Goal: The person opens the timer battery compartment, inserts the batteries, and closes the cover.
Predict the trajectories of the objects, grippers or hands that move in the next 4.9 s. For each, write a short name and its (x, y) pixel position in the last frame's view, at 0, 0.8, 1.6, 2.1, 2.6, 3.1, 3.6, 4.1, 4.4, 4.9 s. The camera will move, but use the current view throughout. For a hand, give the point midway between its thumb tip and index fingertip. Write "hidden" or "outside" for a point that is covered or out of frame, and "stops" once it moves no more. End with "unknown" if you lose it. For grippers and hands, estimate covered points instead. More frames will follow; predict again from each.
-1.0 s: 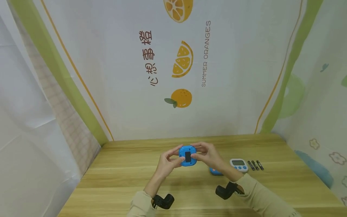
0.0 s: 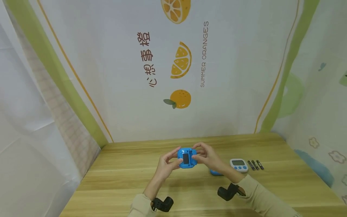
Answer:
blue digital timer: (187, 158) (185, 160) (179, 161) (178, 163) (180, 165) (179, 166) (177, 166) (173, 163) stops
blue battery cover: (195, 157) (193, 158) (194, 165) (193, 175) (191, 178) stops
left hand: (178, 153) (177, 156) (172, 158) (170, 158) (171, 161) (171, 162) (169, 162) (165, 159) stops
right hand: (190, 154) (188, 155) (190, 163) (189, 173) (187, 176) (187, 175) (191, 170) (216, 155) (241, 142) (264, 148)

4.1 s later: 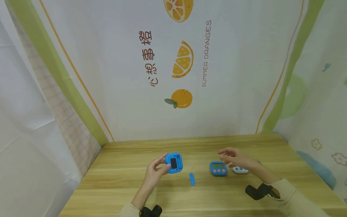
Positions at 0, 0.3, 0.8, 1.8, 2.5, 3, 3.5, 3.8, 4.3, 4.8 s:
blue digital timer: (174, 163) (174, 161) (172, 162) (173, 165) (174, 166) (173, 166) (175, 165) (178, 164) (182, 163) (183, 163)
black AAA battery: (261, 166) (261, 166) (261, 166) (261, 165) (262, 164) (260, 156) (245, 144) (234, 144) (208, 159) (190, 162)
left hand: (166, 159) (165, 157) (163, 158) (165, 161) (166, 162) (164, 162) (166, 161) (170, 161) (173, 160) (175, 160)
right hand: (217, 155) (242, 143) (266, 149) (261, 164) (261, 166) (259, 156) (244, 146) (231, 145) (206, 160) (188, 164)

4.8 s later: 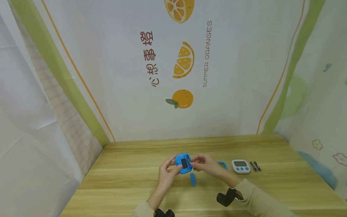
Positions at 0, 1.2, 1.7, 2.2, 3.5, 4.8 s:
right hand: (189, 164) (188, 166) (190, 166) (189, 163) (190, 165) (189, 175)

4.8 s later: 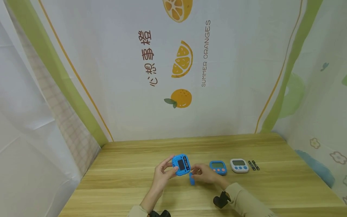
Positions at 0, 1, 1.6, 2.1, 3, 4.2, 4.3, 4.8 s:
blue digital timer: (181, 165) (182, 166) (178, 168) (176, 168) (173, 169) (176, 168) stops
blue battery cover: (192, 179) (192, 178) (192, 176) (193, 173) (185, 163) (182, 166) stops
black AAA battery: (187, 163) (187, 164) (184, 166) (181, 166) (178, 167) hidden hidden hidden
left hand: (172, 162) (174, 163) (170, 165) (167, 166) (165, 166) (168, 165) stops
right hand: (188, 174) (189, 180) (189, 177) (188, 170) (181, 161) (179, 163) stops

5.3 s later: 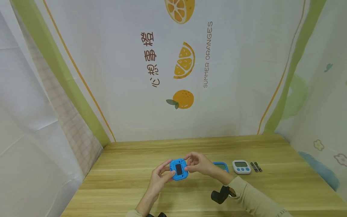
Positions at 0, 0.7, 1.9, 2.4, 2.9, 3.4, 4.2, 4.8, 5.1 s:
blue digital timer: (179, 169) (180, 170) (180, 164) (181, 162) (184, 160) (184, 163) (184, 161) (185, 166) (184, 168)
blue battery cover: (185, 168) (186, 169) (186, 161) (186, 159) hidden hidden hidden hidden hidden
left hand: (170, 165) (172, 166) (172, 161) (171, 162) (173, 162) (175, 162) (175, 161) (177, 167) (177, 169)
right hand: (182, 165) (182, 165) (183, 167) (185, 162) (186, 159) (186, 163) (186, 161) (186, 166) (186, 168)

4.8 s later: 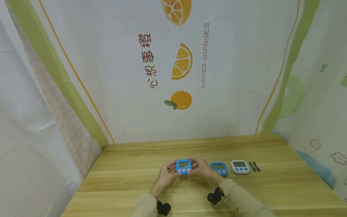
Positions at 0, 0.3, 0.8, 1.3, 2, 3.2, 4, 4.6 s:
blue digital timer: (219, 169) (219, 169) (219, 169) (219, 169) (219, 169) (219, 169) (216, 170) (211, 171)
left hand: (176, 167) (175, 170) (176, 170) (176, 170) (174, 169) (208, 168) (209, 170) (205, 173)
right hand: (185, 167) (185, 169) (185, 169) (185, 169) (189, 166) (220, 163) (217, 170) (214, 172)

